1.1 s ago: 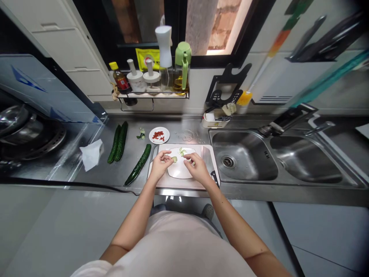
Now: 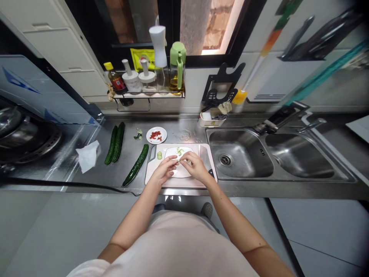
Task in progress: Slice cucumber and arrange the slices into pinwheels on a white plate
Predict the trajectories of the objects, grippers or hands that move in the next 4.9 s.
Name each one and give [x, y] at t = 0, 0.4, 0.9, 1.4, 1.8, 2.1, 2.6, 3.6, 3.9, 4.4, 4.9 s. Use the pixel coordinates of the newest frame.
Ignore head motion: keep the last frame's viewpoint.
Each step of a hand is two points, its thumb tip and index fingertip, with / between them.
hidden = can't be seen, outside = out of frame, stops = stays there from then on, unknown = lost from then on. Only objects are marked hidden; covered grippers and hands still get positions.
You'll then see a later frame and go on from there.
thin cucumber slice: [178, 162] [178, 162] [179, 163] [179, 167] [179, 169] stops
left hand: [178, 159]/[177, 156] [178, 161]/[176, 154] [180, 162]/[178, 156] [180, 166]/[178, 161] [180, 170]/[179, 165] stops
right hand: [181, 161]/[179, 162] [180, 163]/[179, 163] [181, 165]/[180, 166] [182, 168]/[181, 169] [182, 172]/[181, 173] [183, 172]/[182, 173] [182, 171]/[182, 174] [180, 174]/[182, 174] stops

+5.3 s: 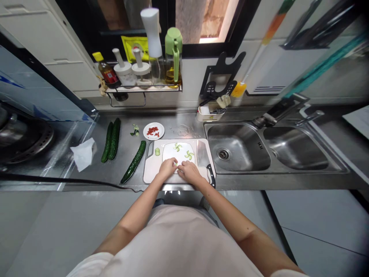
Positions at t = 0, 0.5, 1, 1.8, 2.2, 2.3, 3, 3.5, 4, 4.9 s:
thin cucumber slice: [157, 152] [157, 152] [157, 152] [157, 152] [157, 152] [157, 152] [165, 153] [170, 157] [173, 158] [175, 160]
left hand: [175, 166]/[177, 163] [176, 166]/[177, 163] [175, 166]/[177, 163] [160, 159]/[160, 158] [158, 153]/[154, 153] [158, 153]/[154, 154] [165, 153]/[162, 151] [173, 156]/[169, 152] unknown
right hand: [178, 170]/[180, 170] [180, 168]/[180, 169] [179, 169]/[180, 170] [181, 167]/[179, 168] [182, 166]/[181, 168] [183, 166]/[181, 168] [181, 158]/[178, 156] [174, 154]/[174, 156] [176, 154]/[176, 156] [177, 159]/[178, 160]

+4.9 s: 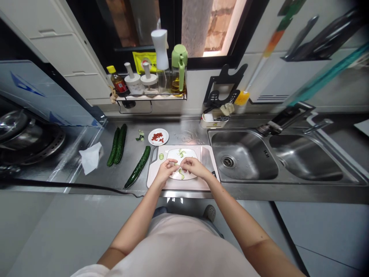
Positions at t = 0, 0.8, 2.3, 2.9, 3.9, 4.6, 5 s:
left hand: [180, 166]/[177, 162] [179, 174]/[179, 172] stops
right hand: [181, 165]/[181, 166] [184, 172]/[183, 172] stops

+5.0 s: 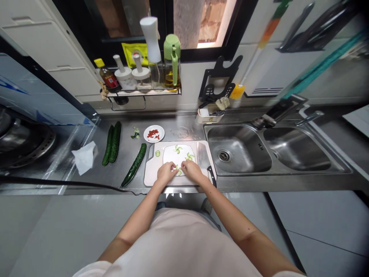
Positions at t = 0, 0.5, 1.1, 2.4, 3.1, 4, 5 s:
left hand: [177, 169]/[175, 167] [175, 170]/[176, 170] [174, 173]/[179, 172] [174, 173]/[178, 173] [174, 173]/[178, 172] [174, 173]/[178, 172] [155, 159]/[155, 155]

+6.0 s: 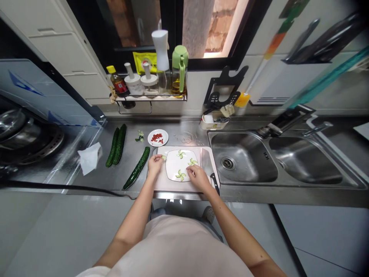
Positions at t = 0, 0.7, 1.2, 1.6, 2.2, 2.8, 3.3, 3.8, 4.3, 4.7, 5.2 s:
thin cucumber slice: [164, 158] [177, 160] [176, 160] [177, 160] [175, 161] [172, 162] stops
left hand: [164, 157]/[162, 155] [176, 160]/[173, 156] [176, 159]/[174, 155] [172, 156]/[173, 163] [174, 159]/[172, 156] [173, 161]/[171, 155] [170, 162]/[170, 157] [168, 162]/[172, 158] [170, 162]/[172, 160] [170, 162]/[171, 159] [167, 161]/[169, 158]
right hand: [189, 170]/[186, 171] [181, 159]/[178, 158] [178, 158]/[178, 160] [179, 156]/[179, 158] [177, 160]/[176, 161] [175, 162]/[174, 163] [173, 163]/[172, 164] stops

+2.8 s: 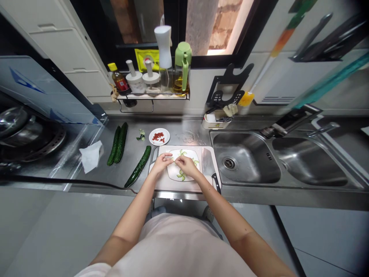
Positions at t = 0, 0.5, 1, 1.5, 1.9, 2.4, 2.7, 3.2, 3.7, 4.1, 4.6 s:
left hand: [174, 161]/[172, 155] [172, 162]/[171, 157] [170, 161]/[173, 158] [171, 161]/[173, 160] [171, 161]/[173, 159] [168, 160]/[170, 157] [160, 157]/[162, 155] [169, 161]/[170, 158] [170, 161]/[171, 157] [160, 156]/[159, 154] [162, 157]/[161, 155]

